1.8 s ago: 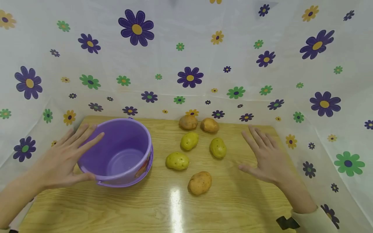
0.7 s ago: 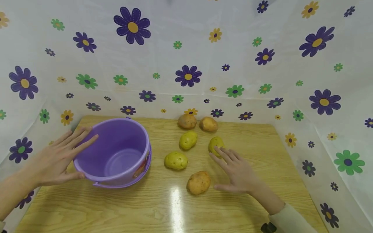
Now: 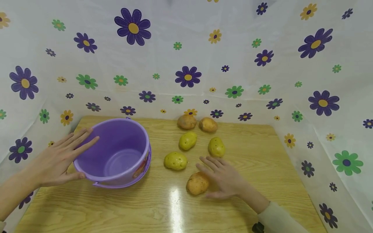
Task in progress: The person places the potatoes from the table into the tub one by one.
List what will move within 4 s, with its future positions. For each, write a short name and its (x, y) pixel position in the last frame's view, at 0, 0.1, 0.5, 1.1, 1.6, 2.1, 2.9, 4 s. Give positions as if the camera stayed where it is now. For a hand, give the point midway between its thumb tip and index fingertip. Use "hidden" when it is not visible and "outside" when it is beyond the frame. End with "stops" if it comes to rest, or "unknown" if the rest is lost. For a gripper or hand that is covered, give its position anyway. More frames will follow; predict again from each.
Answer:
brown potato: (198, 184) (198, 184) (198, 184) (197, 186) (197, 185) (194, 181) (187, 169) (167, 153)
right hand: (201, 178) (199, 179) (194, 182) (192, 184) (192, 184) (190, 180) (182, 166) (163, 152)

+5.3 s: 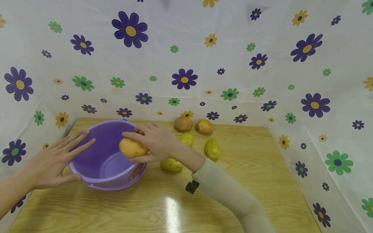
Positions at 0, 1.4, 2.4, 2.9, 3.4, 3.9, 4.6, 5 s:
brown potato: (133, 148) (121, 170) stops
right hand: (131, 147) (117, 148) (129, 147) (140, 150) (151, 153) (157, 157) (163, 160) (164, 161)

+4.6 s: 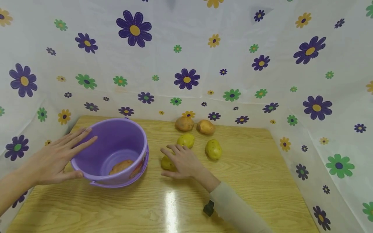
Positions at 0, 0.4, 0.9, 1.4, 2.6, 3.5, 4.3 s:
speckled yellow-green potato: (170, 163) (170, 163) (170, 163) (170, 163) (168, 158) (163, 144) (152, 142)
right hand: (163, 159) (165, 160) (167, 160) (167, 161) (165, 156) (159, 141) (148, 139)

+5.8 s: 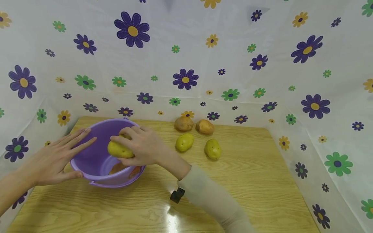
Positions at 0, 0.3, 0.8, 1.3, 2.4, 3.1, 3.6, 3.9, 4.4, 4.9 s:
right hand: (119, 148) (118, 148) (119, 149) (119, 151) (139, 147) (155, 142) (163, 140) (167, 140) (171, 140) (175, 141)

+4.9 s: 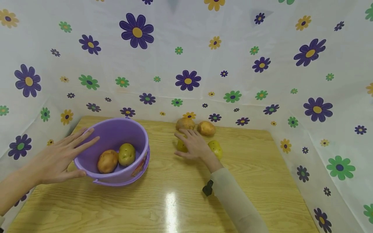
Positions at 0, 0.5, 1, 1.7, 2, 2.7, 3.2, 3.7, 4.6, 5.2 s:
yellow-green potato: (182, 145) (182, 145) (183, 145) (183, 146) (183, 147) (178, 146) (174, 143) (170, 140) (161, 137) (152, 137)
right hand: (176, 142) (177, 142) (179, 143) (181, 145) (180, 146) (175, 144) (171, 141) (166, 139) (157, 137) (147, 137)

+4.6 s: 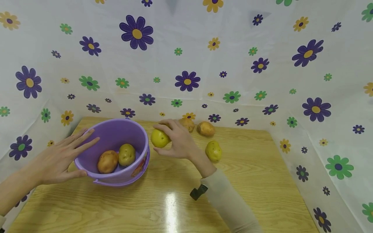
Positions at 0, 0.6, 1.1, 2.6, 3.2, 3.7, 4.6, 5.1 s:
yellow-green potato: (161, 137) (151, 137) (139, 140) (124, 150) (127, 164) stops
right hand: (156, 137) (147, 137) (135, 140) (121, 151) (120, 150) (131, 148) (155, 145) (168, 142)

